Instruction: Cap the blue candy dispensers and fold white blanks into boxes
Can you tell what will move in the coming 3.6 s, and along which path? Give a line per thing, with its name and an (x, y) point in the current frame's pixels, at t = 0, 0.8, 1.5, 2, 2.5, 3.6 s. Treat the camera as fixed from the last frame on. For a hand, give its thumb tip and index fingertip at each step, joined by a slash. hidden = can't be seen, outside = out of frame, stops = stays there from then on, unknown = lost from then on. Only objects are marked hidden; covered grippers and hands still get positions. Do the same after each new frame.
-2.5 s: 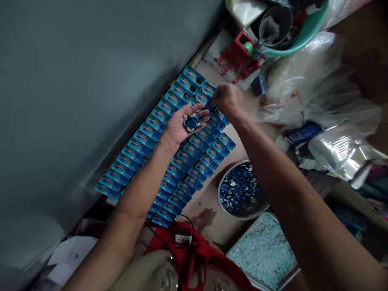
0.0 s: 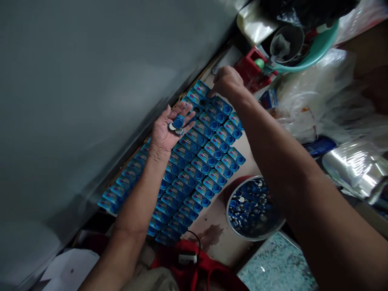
handful of blue round caps: (177, 124) (188, 139) (179, 127) (177, 135) (181, 131) (173, 147)
left hand: (170, 106)/(184, 102) (189, 129)/(192, 120) (177, 112)/(184, 104) (174, 119)/(183, 112) (170, 116)/(182, 109) (171, 134)/(179, 127)
right hand: (205, 92)/(214, 87) (197, 128)/(194, 130) (195, 95)/(204, 95) unknown

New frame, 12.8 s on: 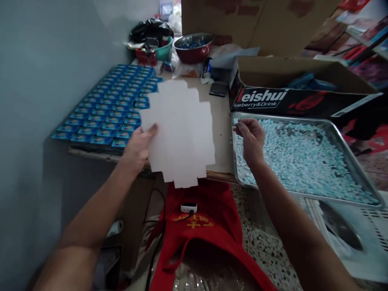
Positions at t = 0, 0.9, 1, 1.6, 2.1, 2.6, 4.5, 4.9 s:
stack of white box blanks: (180, 133) (192, 137) (195, 148) stops
white and blue box blank: hidden hidden (193, 145) (187, 145) (190, 147) (191, 147) (188, 132) (190, 130)
left hand: (156, 125)/(155, 126) (180, 132)/(178, 122) (179, 128)/(174, 115) (171, 118)/(174, 116) (181, 121)/(183, 117) (185, 116)/(187, 122) (189, 142)/(188, 145) (189, 133)/(185, 140)
right hand: (237, 124)/(237, 124) (203, 127)/(204, 117) (205, 119)/(205, 118) (206, 119)/(204, 117) (196, 123)/(195, 125) (199, 128)/(200, 119) (214, 135)/(218, 141) (209, 124)/(212, 125)

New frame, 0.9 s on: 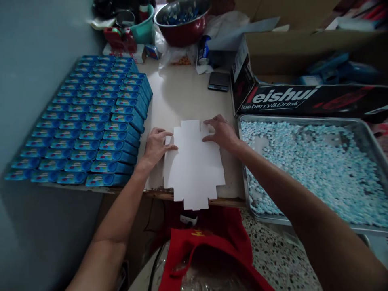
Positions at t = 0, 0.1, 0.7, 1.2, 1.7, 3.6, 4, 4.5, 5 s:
stack of white box blanks: (194, 165) (199, 187) stops
white and blue box blank: hidden (195, 162) (188, 172) (191, 167) (192, 168) (188, 151) (190, 145) (186, 150) (187, 149)
left hand: (177, 146)/(173, 133) (175, 142)/(167, 124) (163, 140)/(167, 131) (177, 136)/(179, 129) (182, 130)/(184, 136) (190, 167)/(188, 168) (188, 149)/(184, 156) (193, 165)/(187, 160) (184, 167)/(183, 165)
right hand: (205, 137)/(205, 123) (207, 129)/(207, 127) (210, 136)/(207, 129) (197, 136)/(195, 137) (201, 142)/(200, 130) (220, 150)/(225, 158) (213, 138)/(217, 137) (200, 162)/(200, 160) (194, 163)/(200, 161)

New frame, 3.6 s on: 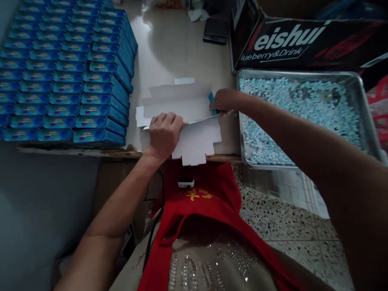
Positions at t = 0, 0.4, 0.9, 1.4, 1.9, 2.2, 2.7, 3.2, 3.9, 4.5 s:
white and blue box blank: (180, 109) (182, 105) (178, 111) (179, 109) (188, 120) (186, 104) (188, 107) (185, 109) (179, 115) (189, 131)
left hand: (183, 124)/(181, 127) (180, 110)/(177, 119) (186, 127)/(180, 122) (177, 129)/(176, 128) (181, 102)/(182, 108) (178, 112)/(177, 112) (183, 107)/(177, 109) (181, 121)/(175, 120) (184, 134)/(184, 133) (184, 106)/(185, 97)
right hand: (214, 109)/(219, 117) (206, 93)/(211, 94) (193, 122)/(194, 122) (187, 124)/(193, 123) (213, 110)/(205, 111) (196, 115)/(189, 117) (191, 117)/(189, 116) (188, 119)/(193, 117) (203, 120)/(200, 124) (213, 108)/(219, 96)

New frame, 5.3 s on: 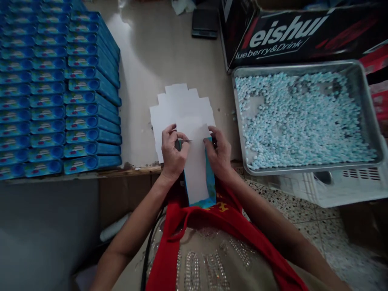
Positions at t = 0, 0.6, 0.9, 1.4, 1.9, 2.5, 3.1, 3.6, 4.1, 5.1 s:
white and blue box blank: (198, 168) (205, 176) (205, 173) (201, 171) (205, 177) (206, 170) (202, 164) (200, 172) (196, 169) (137, 14)
left hand: (183, 141)/(186, 139) (187, 147)/(192, 147) (193, 144)/(194, 144) (196, 147)/(198, 133) (203, 145)/(198, 135) (187, 135)/(184, 125) (188, 142)/(185, 135) (190, 141)/(190, 135) (178, 139)/(180, 143) (166, 112)/(157, 97)
right hand: (208, 137)/(206, 127) (214, 141)/(213, 139) (216, 138)/(217, 139) (213, 135)/(211, 132) (211, 145)/(205, 141) (211, 143)/(213, 127) (202, 142)/(208, 121) (201, 137)/(195, 134) (189, 137)/(190, 142) (173, 60)/(178, 58)

